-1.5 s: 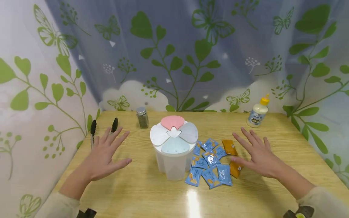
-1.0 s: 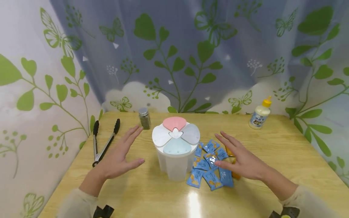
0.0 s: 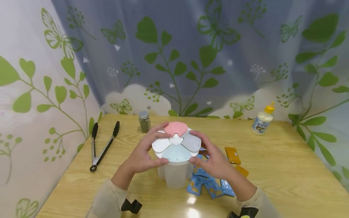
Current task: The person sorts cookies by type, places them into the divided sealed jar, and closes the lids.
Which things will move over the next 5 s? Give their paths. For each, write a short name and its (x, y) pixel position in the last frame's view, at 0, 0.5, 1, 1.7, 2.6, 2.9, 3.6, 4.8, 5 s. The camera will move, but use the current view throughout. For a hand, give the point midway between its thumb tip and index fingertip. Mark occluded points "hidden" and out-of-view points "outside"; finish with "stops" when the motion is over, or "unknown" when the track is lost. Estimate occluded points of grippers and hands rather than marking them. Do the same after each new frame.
orange cookie packet: (233, 155) (233, 155) (233, 155) (233, 155) (235, 154) (237, 153) (226, 142) (195, 138) (187, 141)
left hand: (171, 146) (166, 140) (166, 138) (167, 139) (166, 138) stops
right hand: (189, 143) (189, 144) (195, 143) (224, 145) (229, 149) (231, 145) (225, 134) (198, 131) (191, 134)

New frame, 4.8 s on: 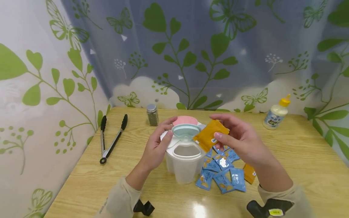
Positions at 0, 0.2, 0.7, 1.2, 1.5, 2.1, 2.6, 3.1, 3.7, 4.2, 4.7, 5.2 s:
orange cookie packet: (211, 135) (202, 137) (189, 152) hidden hidden hidden hidden hidden hidden hidden hidden hidden
orange cookie packet: (250, 173) (250, 173) (250, 173) (250, 173) (250, 173) (250, 173) (250, 173) (254, 168) (252, 166) (253, 161) (243, 148) (237, 133)
right hand: (211, 126) (203, 129) (194, 137) (207, 135) (220, 140) (243, 148) (249, 156) (248, 162) (246, 164) (247, 157) (239, 145) (235, 132)

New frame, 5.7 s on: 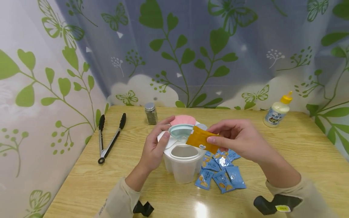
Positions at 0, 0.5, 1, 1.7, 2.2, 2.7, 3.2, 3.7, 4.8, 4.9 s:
orange cookie packet: (203, 140) (194, 144) (186, 148) hidden hidden hidden hidden hidden hidden hidden
left hand: (172, 132) (172, 132) (172, 132) (172, 132) (174, 132) (177, 137) (177, 137) (172, 133) (176, 140) (175, 135)
right hand: (208, 137) (197, 140) (195, 142) (195, 136) (197, 136) (193, 135) (193, 137) (202, 134) (197, 137) (197, 136)

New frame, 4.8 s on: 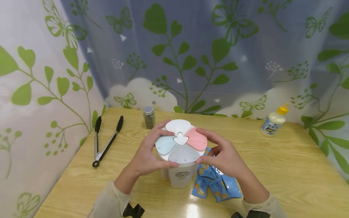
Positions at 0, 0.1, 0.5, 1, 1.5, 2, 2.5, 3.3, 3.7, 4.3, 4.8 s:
blue cookie packet: hidden hidden hidden (218, 153) (218, 153) (218, 153) (218, 153) (219, 150) (220, 149) (222, 138) (228, 135)
left hand: (176, 146) (174, 141) (171, 137) stops
right hand: (196, 143) (196, 142) (197, 141) (208, 141) (215, 142) (216, 145) (218, 147) (217, 148) (218, 146) (221, 136) (230, 134)

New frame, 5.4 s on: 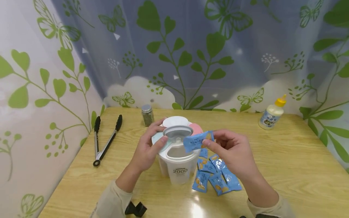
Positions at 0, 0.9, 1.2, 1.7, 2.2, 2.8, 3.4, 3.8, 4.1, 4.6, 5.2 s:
blue cookie packet: (230, 159) (230, 159) (230, 159) (230, 159) (230, 159) (230, 159) (231, 158) (234, 157) (234, 155) (230, 146) (223, 145)
right hand: (205, 140) (193, 145) (195, 146) (219, 153) (224, 148) (225, 151) (226, 156) (230, 152) (231, 150) (230, 142) (226, 139)

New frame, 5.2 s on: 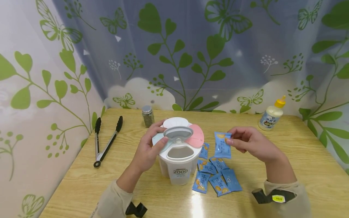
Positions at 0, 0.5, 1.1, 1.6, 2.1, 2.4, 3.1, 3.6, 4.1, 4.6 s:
blue cookie packet: (222, 145) (206, 141) (189, 145) (185, 149) hidden hidden hidden hidden hidden hidden
blue cookie packet: (232, 180) (232, 180) (232, 180) (232, 180) (232, 180) (232, 180) (232, 180) (231, 179) (231, 177) (229, 171)
right hand: (226, 140) (213, 140) (201, 146) (199, 147) (205, 148) (214, 150) (226, 170) (226, 173) (228, 170) (227, 165)

